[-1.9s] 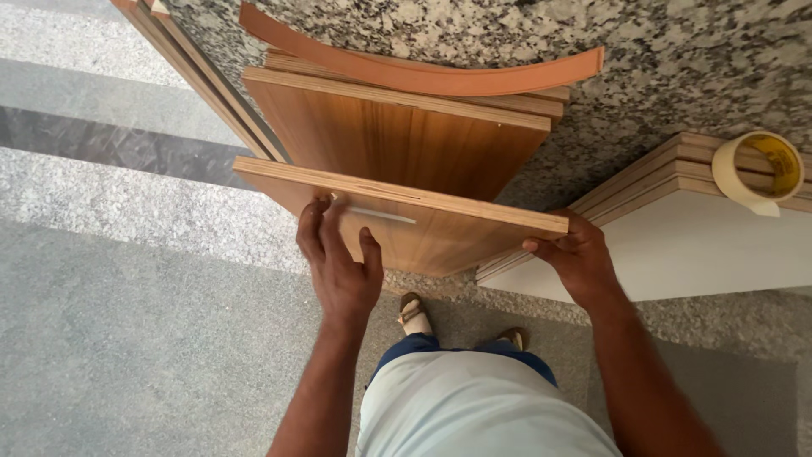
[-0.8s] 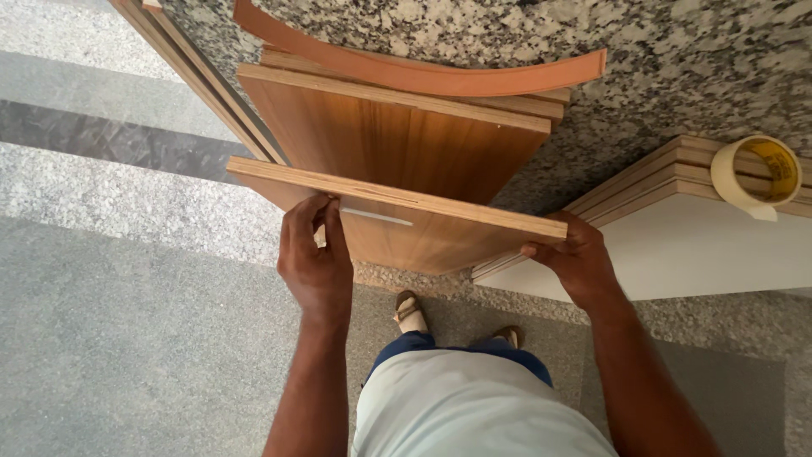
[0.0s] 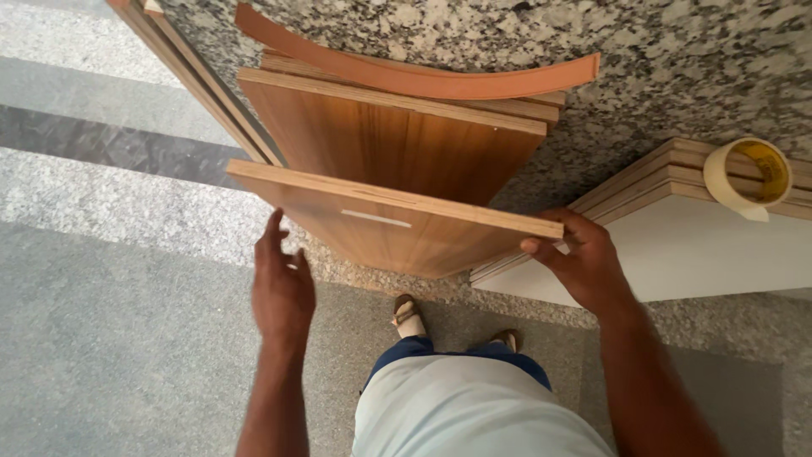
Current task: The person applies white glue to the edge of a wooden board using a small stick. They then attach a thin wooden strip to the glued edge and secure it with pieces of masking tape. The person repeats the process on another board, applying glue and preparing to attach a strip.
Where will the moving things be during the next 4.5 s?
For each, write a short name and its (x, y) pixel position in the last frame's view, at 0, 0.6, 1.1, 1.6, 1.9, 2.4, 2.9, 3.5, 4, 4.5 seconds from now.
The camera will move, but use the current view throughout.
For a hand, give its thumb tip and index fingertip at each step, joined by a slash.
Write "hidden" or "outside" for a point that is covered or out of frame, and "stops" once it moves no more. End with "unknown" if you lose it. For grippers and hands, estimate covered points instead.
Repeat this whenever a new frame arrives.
wooden board with a short tape label: (396, 228) (392, 239) (367, 235) (385, 230) (387, 235) (366, 246) (387, 232) (508, 254) (678, 290) (707, 293)
left hand: (301, 246)/(293, 240) (393, 235)/(369, 207) (230, 178)/(234, 138) (250, 174)/(281, 181) (248, 177)/(251, 149) (204, 242)/(142, 200) (300, 211)/(263, 191) (430, 225)/(387, 198) (599, 261)/(555, 235) (622, 267)/(584, 242)
right hand: (520, 241)/(523, 223) (447, 248)/(457, 228) (370, 249)/(362, 192) (426, 253)/(433, 187) (490, 255)/(515, 191) (468, 266)/(474, 245) (521, 247)/(525, 233) (666, 266)/(668, 256) outside outside

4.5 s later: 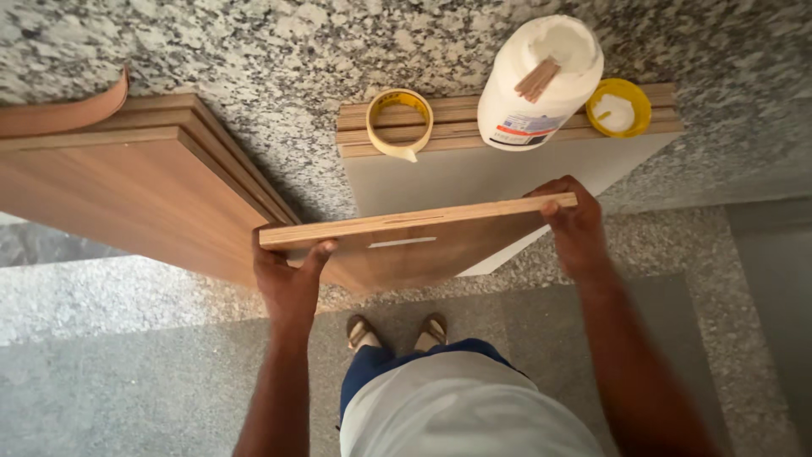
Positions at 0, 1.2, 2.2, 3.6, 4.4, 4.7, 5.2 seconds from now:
wooden board with a short tape label: (412, 244) (426, 249) (429, 242) (433, 241) (403, 246) (411, 239) (409, 239)
small flat wooden glue stick: (539, 77) hidden (528, 97) (431, 193) (346, 251) (276, 255) (293, 262)
left hand: (334, 241)/(290, 228) (530, 43)/(537, 34) (464, 145)/(483, 123) (426, 257)/(426, 225) (352, 290)/(360, 273) (293, 287)/(267, 269) (314, 296)/(285, 279)
right hand: (540, 204)/(540, 198) (511, 201)/(506, 161) (508, 192)/(506, 147) (496, 212)/(503, 145) (492, 207)/(502, 139) stops

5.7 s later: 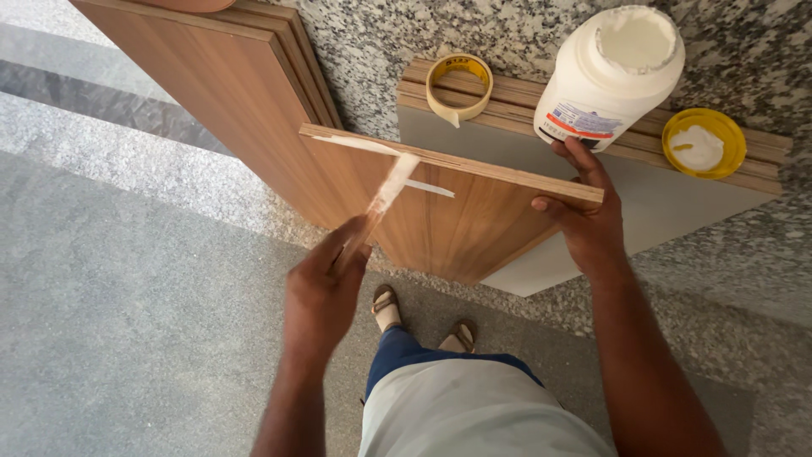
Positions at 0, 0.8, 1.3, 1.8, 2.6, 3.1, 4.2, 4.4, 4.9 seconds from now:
small flat wooden glue stick: (381, 207) (295, 145) (307, 168) (264, 148) (381, 197) (346, 189) (395, 184) (420, 222) (357, 198)
left hand: (364, 256)/(355, 225) (301, 200)/(288, 177) (287, 216)/(284, 194) (258, 182)/(256, 159) (384, 243)/(367, 214) (340, 241)/(334, 218) (399, 235)/(390, 205) (415, 268)/(414, 238) (348, 252)/(344, 225)
right hand: (535, 202)/(568, 142) (534, 201)/(568, 138) (536, 200)/(569, 138) (536, 201)/(567, 140) (529, 219)/(562, 158) (524, 227)/(553, 168) stops

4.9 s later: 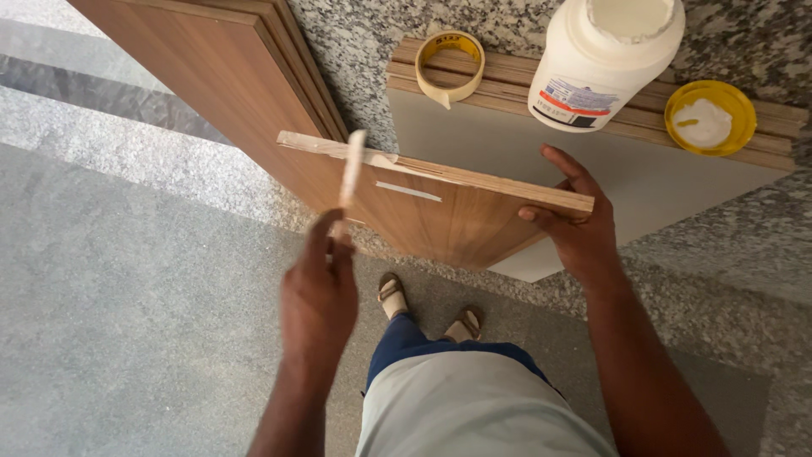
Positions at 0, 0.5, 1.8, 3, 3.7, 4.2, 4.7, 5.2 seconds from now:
small flat wooden glue stick: (348, 188) (419, 206) (414, 215) (477, 200) (486, 228) (514, 279) (481, 245) (506, 257)
left hand: (340, 243)/(336, 215) (415, 250)/(402, 225) (414, 273)/(405, 247) (456, 265)/(453, 234) (474, 266)/(474, 238) (489, 326)/(497, 295) (465, 305)/(467, 272) (491, 317)/(489, 283)
right hand: (518, 214)/(546, 152) (519, 216)/(545, 159) (514, 222)/(525, 179) (516, 225)/(528, 207) (509, 237)/(515, 200) (508, 236)/(513, 197) (509, 234)/(514, 196) (513, 232)/(513, 191)

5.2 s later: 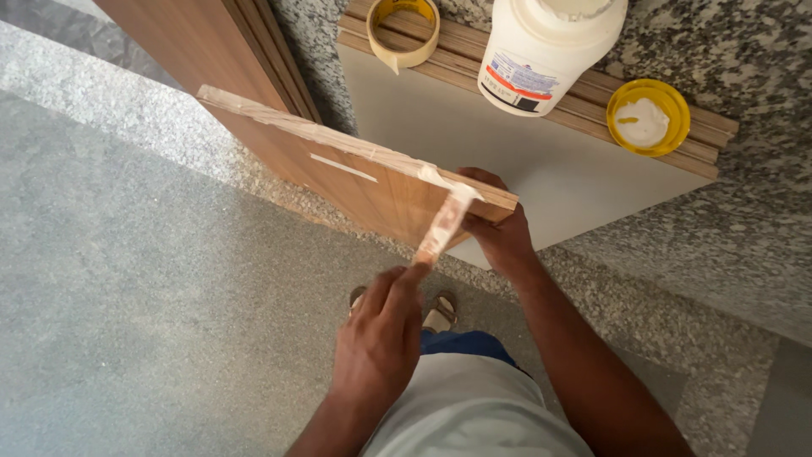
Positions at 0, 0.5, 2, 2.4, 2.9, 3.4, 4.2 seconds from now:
wooden board with a short tape label: (362, 178) (360, 179) (358, 185) (358, 179) (364, 178) (378, 177) (387, 182)
small flat wooden glue stick: (438, 239) (471, 205) (505, 238) (398, 155) (486, 203) (343, 198) (203, 136)
left hand: (415, 298)/(417, 263) (437, 278)/(441, 237) (471, 302)/(469, 280) (382, 224)/(378, 189) (438, 273)/(445, 236) (332, 261)/(333, 231) (182, 191)/(180, 165)
right hand: (455, 215)/(461, 173) (449, 216)/(458, 176) (447, 226)/(461, 183) (449, 223)/(462, 179) (452, 215)/(466, 175) (455, 209)/(468, 172) (466, 211)/(482, 186)

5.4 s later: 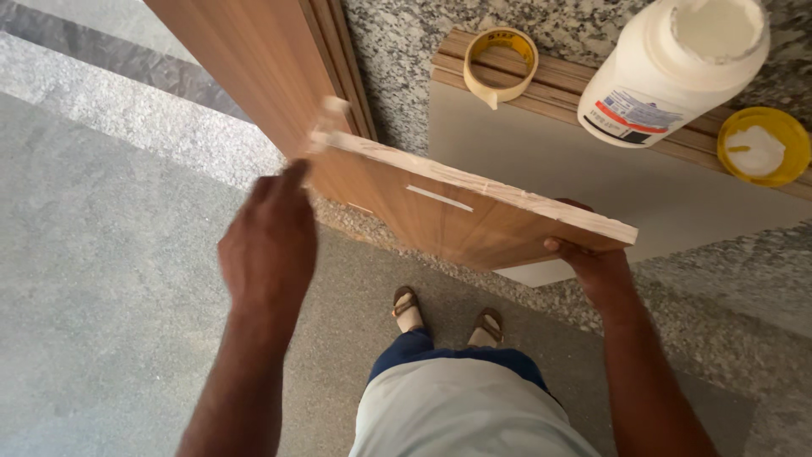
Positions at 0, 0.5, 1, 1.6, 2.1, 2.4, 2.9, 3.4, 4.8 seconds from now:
small flat wooden glue stick: (317, 140) (561, 194) (686, 39) (667, 17) stops
left hand: (306, 194)/(308, 167) (489, 227)/(491, 217) (663, 31)/(666, 13) outside outside outside outside (236, 0)/outside outside
right hand: (547, 243)/(555, 210) (545, 247)/(553, 210) (543, 252)/(552, 214) (555, 229)/(583, 194) (558, 238)/(586, 213) (559, 238)/(587, 217) (563, 246)/(588, 232) (563, 245)/(596, 239) (569, 239)/(597, 236)

